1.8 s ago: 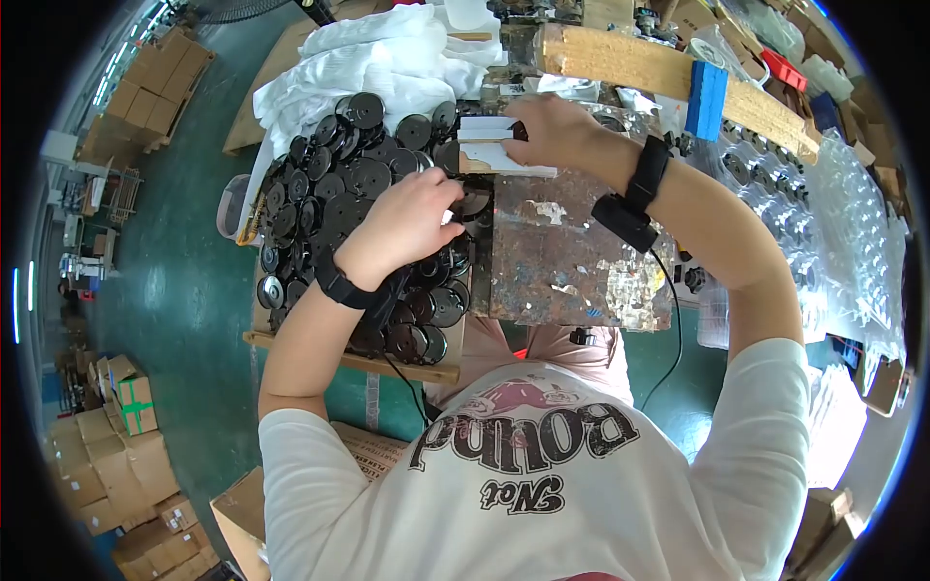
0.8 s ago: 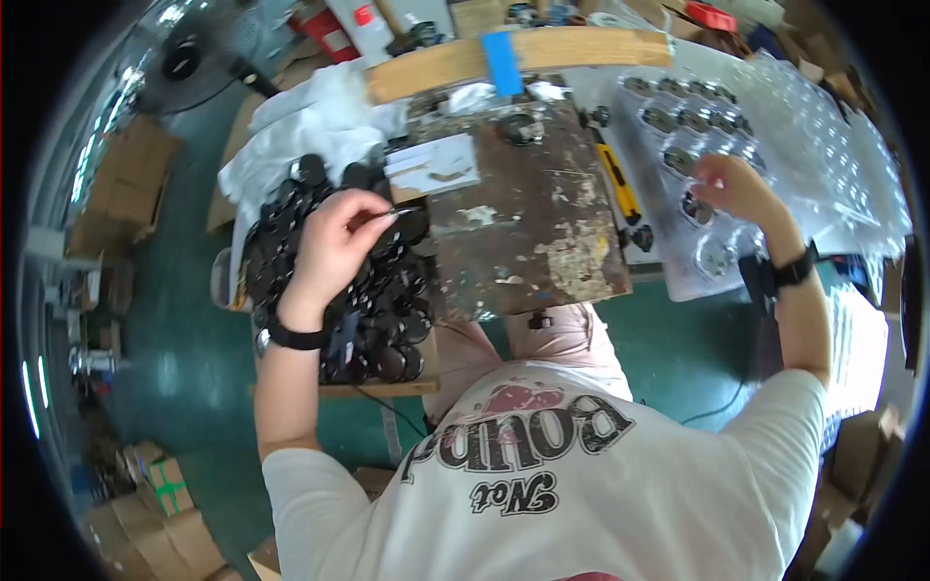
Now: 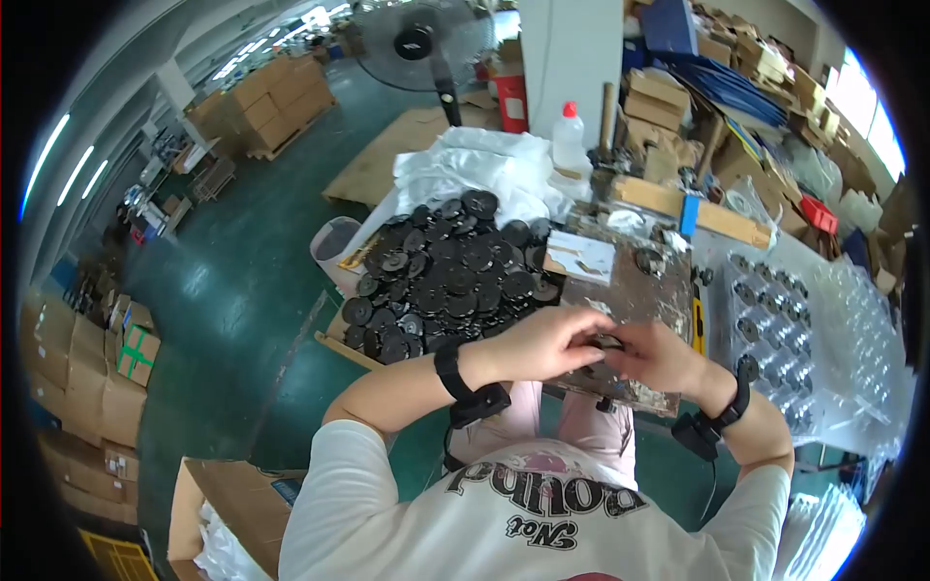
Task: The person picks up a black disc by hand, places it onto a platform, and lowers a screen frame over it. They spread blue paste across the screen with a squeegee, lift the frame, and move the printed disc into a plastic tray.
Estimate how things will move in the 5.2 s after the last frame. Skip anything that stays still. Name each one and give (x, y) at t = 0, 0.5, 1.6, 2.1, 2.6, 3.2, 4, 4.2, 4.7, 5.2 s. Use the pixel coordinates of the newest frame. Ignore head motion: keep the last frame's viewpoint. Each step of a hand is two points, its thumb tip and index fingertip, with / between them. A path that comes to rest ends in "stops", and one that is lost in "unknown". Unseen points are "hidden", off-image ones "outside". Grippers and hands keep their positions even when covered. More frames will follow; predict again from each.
wooden screen printing frame: (692, 214) (692, 214) (692, 214) (692, 214) (692, 214) (685, 228) (637, 275) (638, 276) (683, 211) (686, 214)
wooden squeegee: (661, 166) (661, 166) (661, 166) (661, 166) (661, 166) (661, 166) (625, 260) (631, 230) (653, 170) (653, 170)
black disc: (607, 343) (619, 290) (630, 305) (632, 310) (603, 251) (597, 254) (592, 245) stops
left hand: (599, 354)/(615, 319) (614, 292)/(626, 269) (626, 309)/(640, 282) (625, 307)/(639, 286) (601, 248)/(608, 235) (588, 251)/(603, 236) (590, 298)/(587, 266) (591, 295)/(588, 265) (596, 224)/(608, 192) (525, 294)/(528, 269)
right hand: (611, 349)/(603, 341) (671, 306)/(671, 310) (649, 298)/(640, 305) (653, 292)/(649, 303) (745, 253)/(740, 260) (742, 212)/(730, 207) (635, 268)/(631, 253) (642, 249)/(639, 234) (704, 250)/(706, 241) (587, 257)/(591, 242)

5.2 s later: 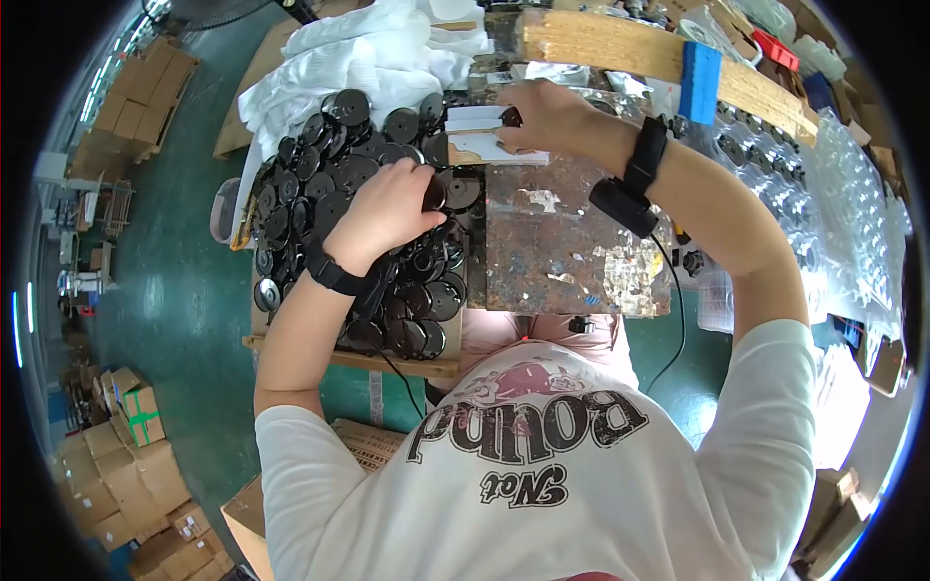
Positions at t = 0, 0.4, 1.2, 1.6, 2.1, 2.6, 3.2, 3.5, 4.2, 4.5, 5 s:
wooden screen printing frame: (668, 61) (668, 61) (668, 61) (668, 61) (657, 103) (589, 152) (597, 149) (663, 85) (671, 65) stops
wooden squeegee: outside outside outside outside outside (568, 60) (579, 52) outside stops
black disc: (511, 118) (698, 167) hidden hidden hidden hidden hidden hidden hidden hidden hidden
black disc: (432, 192) (455, 188) (479, 140) (542, 123) (527, 131) (505, 117) (505, 117) (505, 117) (573, 113) (751, 166) hidden
black disc: hidden hidden hidden hidden hidden hidden hidden hidden (469, 199) (449, 171) (471, 152)
left hand: (434, 212)/(428, 175) (438, 205)/(431, 166) (449, 140)/(446, 129) (528, 119)/(531, 100) (499, 131)/(517, 101) (522, 196)/(512, 138) (522, 184)/(519, 124) (513, 122)/(525, 53) (457, 216)/(472, 194) (455, 179)/(456, 167) (481, 148)/(490, 117)
right hand: (507, 133)/(508, 109) (669, 172)/(667, 150) (771, 253)/(773, 241) (756, 164)/(755, 145) (734, 113)/(715, 76) (583, 75)/(574, 58) (603, 55)/(593, 29) (687, 75)/(682, 57) (551, 130)/(558, 110) (707, 150)/(708, 132) (779, 187)/(780, 173)

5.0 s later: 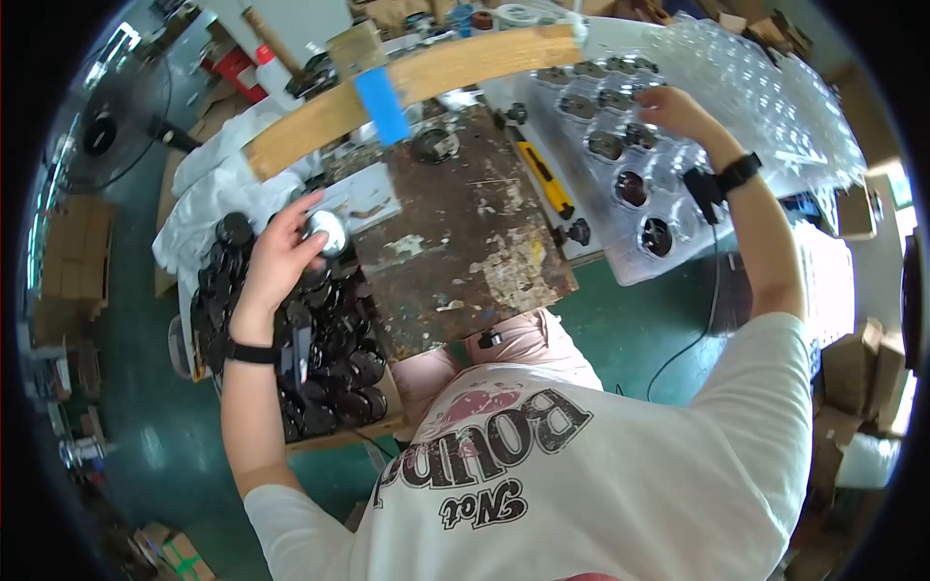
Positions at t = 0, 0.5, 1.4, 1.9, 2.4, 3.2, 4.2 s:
wooden screen printing frame: (407, 84) (407, 84) (428, 79) (410, 188) (405, 188) (408, 91) (408, 91)
wooden squeegee: (356, 51) (356, 51) (356, 51) (370, 100) (373, 205) (354, 65) (354, 65)
black disc: (325, 234) (371, 184) (367, 190) (357, 190) (357, 190) (357, 190) (656, 98)
black disc: hidden hidden hidden hidden hidden (252, 243) (289, 227)
left hand: (326, 230)/(326, 199) (370, 187)/(366, 156) (354, 200)/(363, 169) (374, 251)/(353, 202) (379, 253)/(354, 204) (285, 260)/(265, 228) (289, 234)/(291, 220)
right hand: (641, 113)/(639, 100) (562, 60)/(552, 41) (515, 55)/(493, 39) (388, 98)/(367, 76) (398, 196)/(381, 179) (423, 172)/(430, 154) (655, 112)/(656, 101)

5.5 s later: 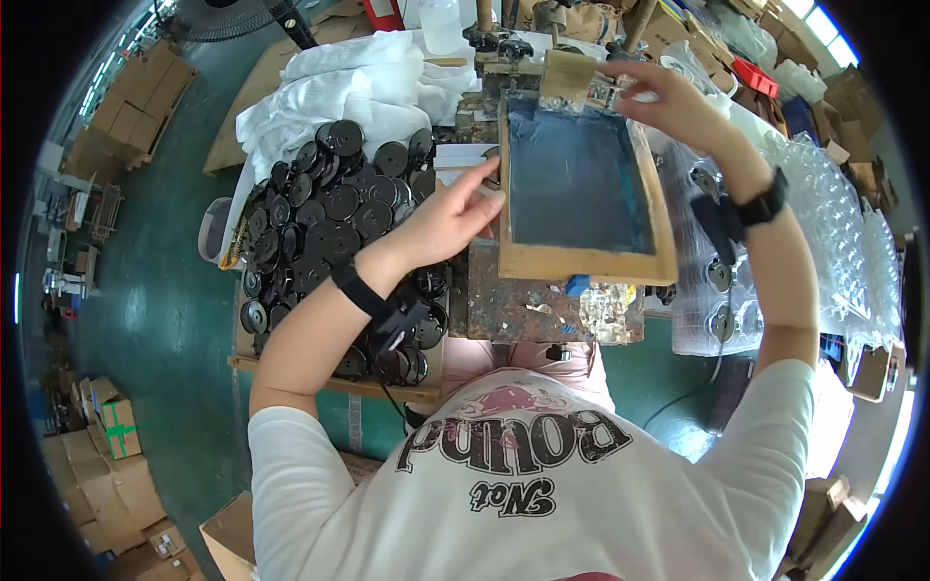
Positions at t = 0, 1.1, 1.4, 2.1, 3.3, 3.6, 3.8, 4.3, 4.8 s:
wooden screen printing frame: (581, 186) (631, 141) (645, 112) (645, 112) (636, 108) (620, 156) (579, 184) (569, 189) (599, 169)
wooden squeegee: (567, 80) (567, 80) (567, 80) (567, 80) (567, 80) (567, 80) (567, 80) (533, 157) (557, 48)
black disc: (493, 163) (493, 163) (493, 163) (696, 177) hidden hidden hidden hidden hidden
black disc: hidden hidden (394, 158) (384, 177) (511, 163) (497, 164) stops
left hand: (501, 204)/(497, 161) (501, 164)/(512, 110) (413, 157)/(397, 139) (382, 182)/(372, 171) (507, 169)/(518, 146) (491, 170)/(507, 140) (496, 194)/(493, 150) (505, 229)/(497, 174) (506, 197)/(511, 139)
right hand: (624, 106)/(605, 82) (664, 102)/(662, 86) (566, 173)/(575, 150) (635, 180)/(640, 162) (716, 95)/(701, 83) (696, 123)/(680, 110) (636, 116)/(626, 89) (555, 170)/(553, 150) (642, 79)/(640, 63)

